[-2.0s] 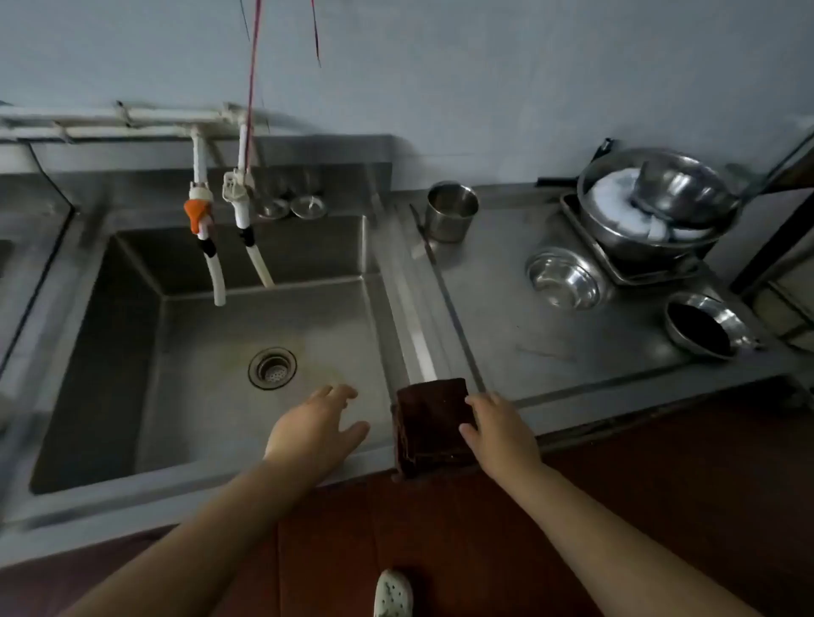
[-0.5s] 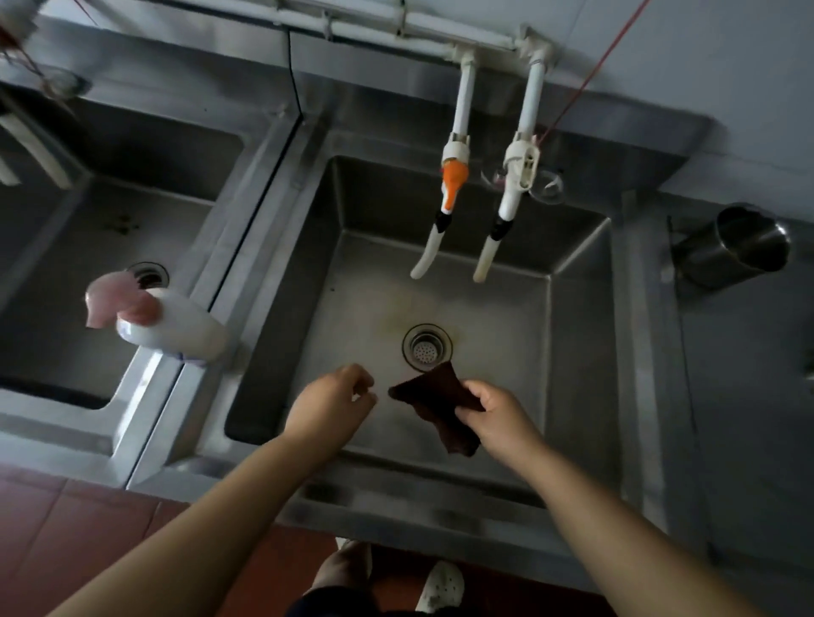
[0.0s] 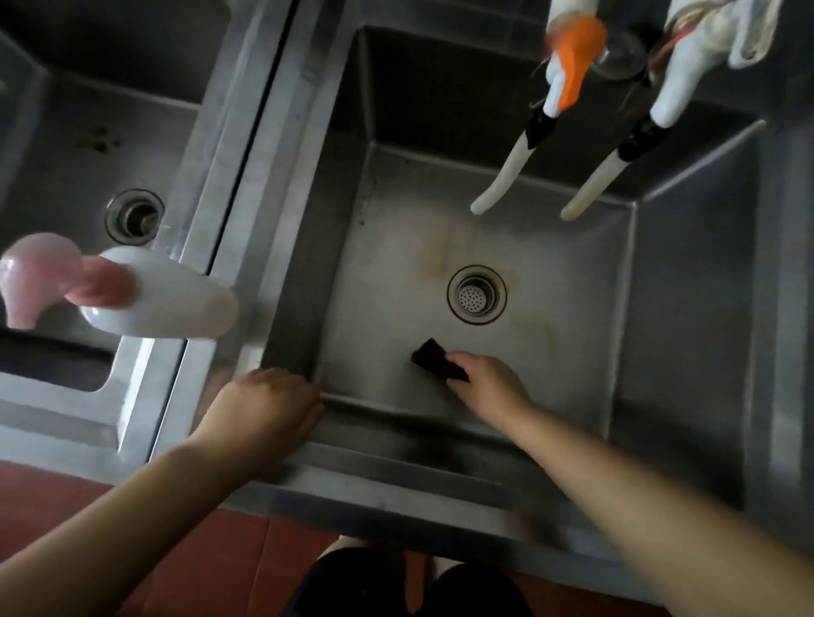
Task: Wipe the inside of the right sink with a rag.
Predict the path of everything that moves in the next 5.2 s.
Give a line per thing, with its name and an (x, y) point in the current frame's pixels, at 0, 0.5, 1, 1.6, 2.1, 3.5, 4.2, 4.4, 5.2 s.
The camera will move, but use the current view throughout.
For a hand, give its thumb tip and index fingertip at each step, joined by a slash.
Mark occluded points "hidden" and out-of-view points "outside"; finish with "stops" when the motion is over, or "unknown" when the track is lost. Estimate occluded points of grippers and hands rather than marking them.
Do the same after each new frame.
dark brown rag: (438, 361) (354, 398) (358, 302) (354, 321) (401, 231) (375, 222) (423, 176) (422, 164) (469, 203)
left hand: (320, 400)/(299, 417) (322, 396)/(296, 412) (339, 377)/(308, 386) (343, 351)/(335, 346) (344, 345)/(344, 326) (357, 312)/(363, 279) stops
right hand: (445, 377)/(440, 352) (329, 404)/(319, 392) (362, 319)/(332, 301) (349, 356)/(330, 337) (407, 231)/(396, 209) (355, 228)/(353, 204) (416, 172)/(427, 157) (416, 169)/(420, 150) (476, 216)/(466, 190)

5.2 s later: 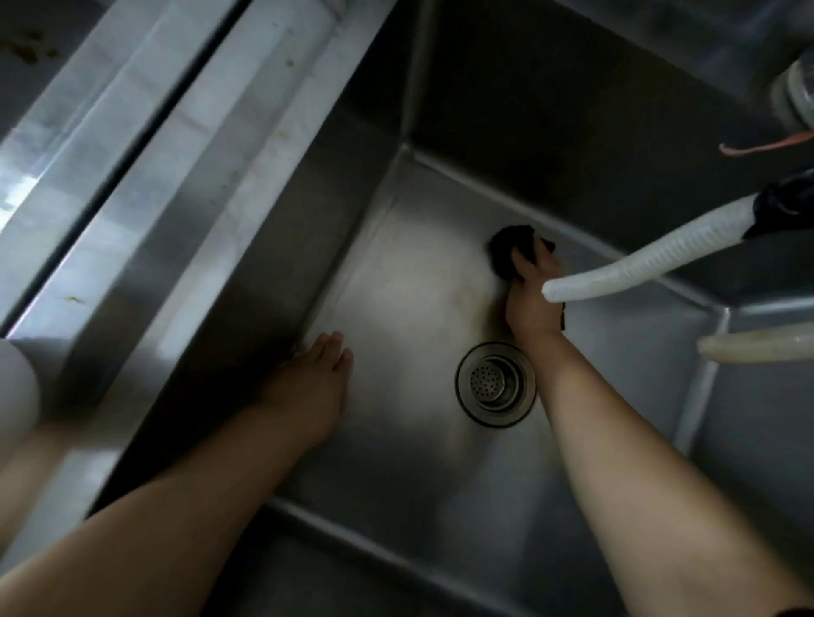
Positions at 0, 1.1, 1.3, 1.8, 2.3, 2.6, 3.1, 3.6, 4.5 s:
dark brown rag: (520, 260) (399, 393) (406, 472) (378, 553) (504, 417) (432, 575) (525, 451) (481, 568) outside
left hand: (327, 381)/(352, 339) (328, 402)/(322, 375) (333, 408)/(324, 392) (320, 432)/(312, 413) (348, 437)/(345, 412) (366, 440)/(360, 416) (394, 450)/(385, 427) (396, 456)/(394, 420) (358, 458)/(359, 429)
right hand: (526, 280)/(520, 242) (375, 428)/(357, 390) (397, 515)/(367, 490) (375, 568)/(357, 547) (517, 437)/(498, 407) (444, 592)/(429, 574) (522, 471)/(533, 456) (493, 576)/(475, 555) outside/(430, 611)

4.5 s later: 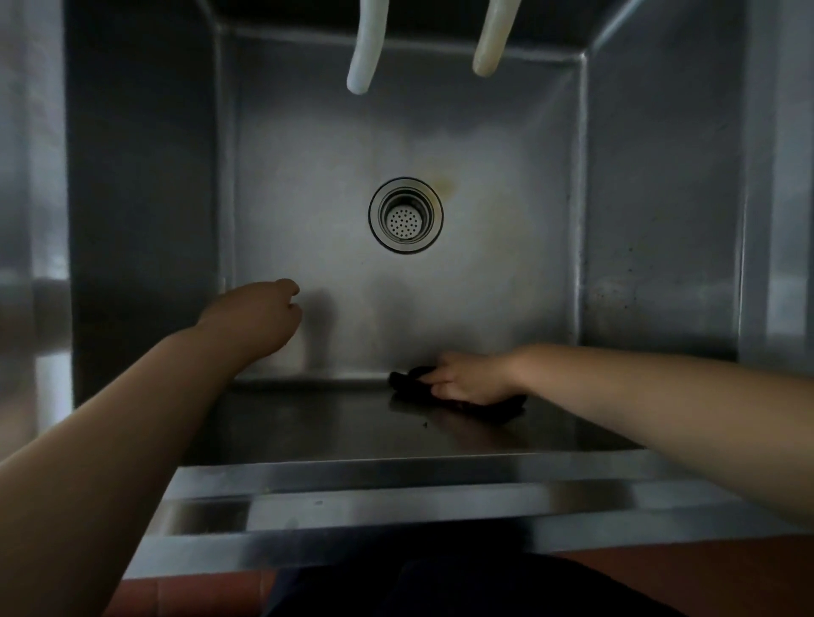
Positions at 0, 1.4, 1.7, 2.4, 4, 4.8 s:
dark brown rag: (452, 392) (538, 306) (543, 229) (605, 206) (662, 91) (549, 70)
left hand: (293, 300)/(292, 285) (378, 275)/(370, 207) (376, 269)/(372, 212) (374, 263)/(370, 211) (376, 248)/(369, 208) (369, 261)/(362, 207)
right hand: (427, 390)/(406, 386) (531, 299)/(568, 299) (539, 214)/(578, 216) (574, 222)/(576, 209) (633, 123)/(636, 112) (518, 67)/(531, 47)

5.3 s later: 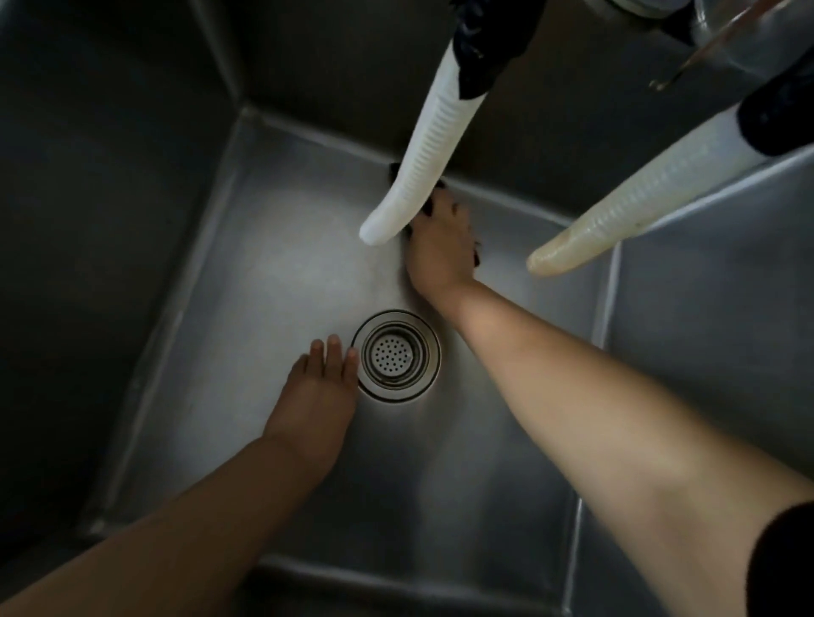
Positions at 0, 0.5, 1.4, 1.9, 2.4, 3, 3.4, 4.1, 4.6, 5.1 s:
dark brown rag: (430, 210) (554, 242) (407, 381) (382, 394) (411, 390) (402, 372) (385, 373) (422, 332) (390, 383) (452, 409)
left hand: (335, 413)/(348, 338) (333, 414)/(348, 339) (331, 417)/(346, 340) (329, 420)/(339, 339) (332, 413)/(343, 339) (360, 399)/(388, 353) (338, 435)/(360, 339) (341, 417)/(374, 350) (333, 430)/(372, 346) (338, 425)/(374, 354)
right hand: (417, 232)/(412, 192) (531, 258)/(564, 223) (419, 400)/(411, 351) (383, 440)/(377, 393) (407, 415)/(397, 389) (411, 379)/(397, 348) (392, 345)/(391, 330) (419, 357)/(411, 355) (400, 402)/(393, 365) (471, 439)/(440, 403)

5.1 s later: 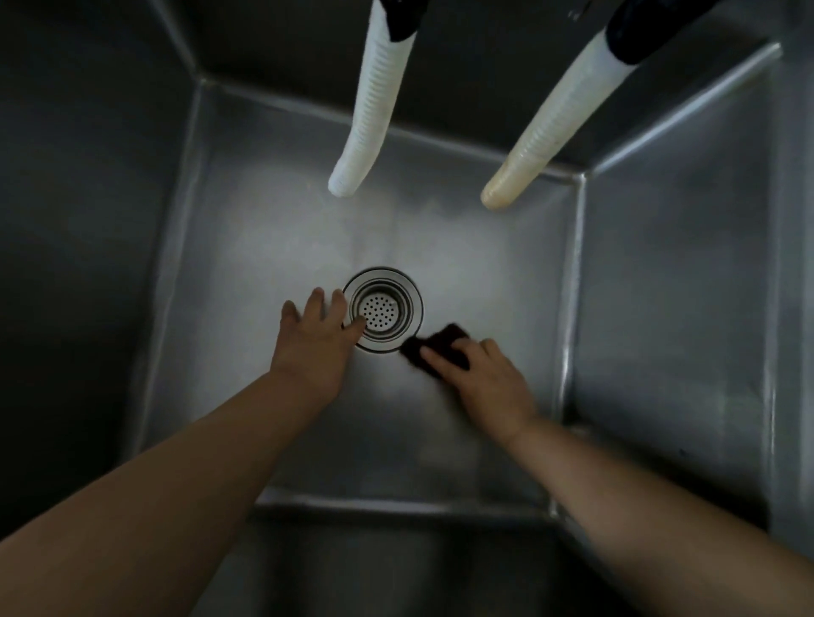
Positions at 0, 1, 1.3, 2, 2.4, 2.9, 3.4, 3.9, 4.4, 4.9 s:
dark brown rag: (439, 351) (476, 369) (556, 257) (311, 139) (226, 263) (300, 466) (350, 375) (458, 324) (529, 218) (547, 392)
left hand: (335, 376)/(361, 309) (332, 364)/(330, 328) (293, 326)/(281, 286) (222, 303)/(210, 281) (166, 303)/(174, 271) (160, 370)/(164, 332) (234, 379)/(239, 341) (358, 396)/(360, 363) (398, 388)/(401, 352) (354, 399)/(367, 361)
right hand: (459, 376)/(427, 347) (492, 364)/(483, 326) (517, 265)/(571, 244) (266, 166)/(279, 103) (210, 318)/(179, 280) (325, 496)/(272, 497) (361, 408)/(310, 387) (473, 353)/(433, 323) (514, 245)/(520, 192) (537, 418)/(537, 375)

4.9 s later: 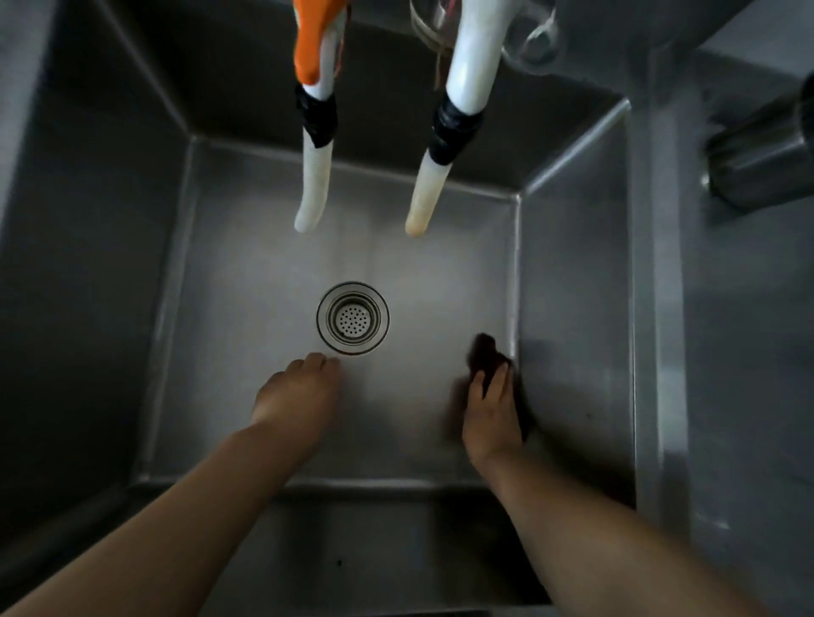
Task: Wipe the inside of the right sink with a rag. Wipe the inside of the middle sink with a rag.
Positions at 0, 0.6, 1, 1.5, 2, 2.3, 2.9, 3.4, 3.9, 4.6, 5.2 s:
dark brown rag: (493, 378) (383, 457) (261, 404) (284, 438) hidden hidden hidden hidden outside outside outside
left hand: (325, 388)/(336, 358) (194, 385)/(206, 358) (145, 381)/(166, 338) (137, 518)/(154, 406) unknown
right hand: (485, 400)/(485, 364) (380, 430)/(386, 424) (263, 409)/(274, 393) (262, 464)/(285, 386) unknown

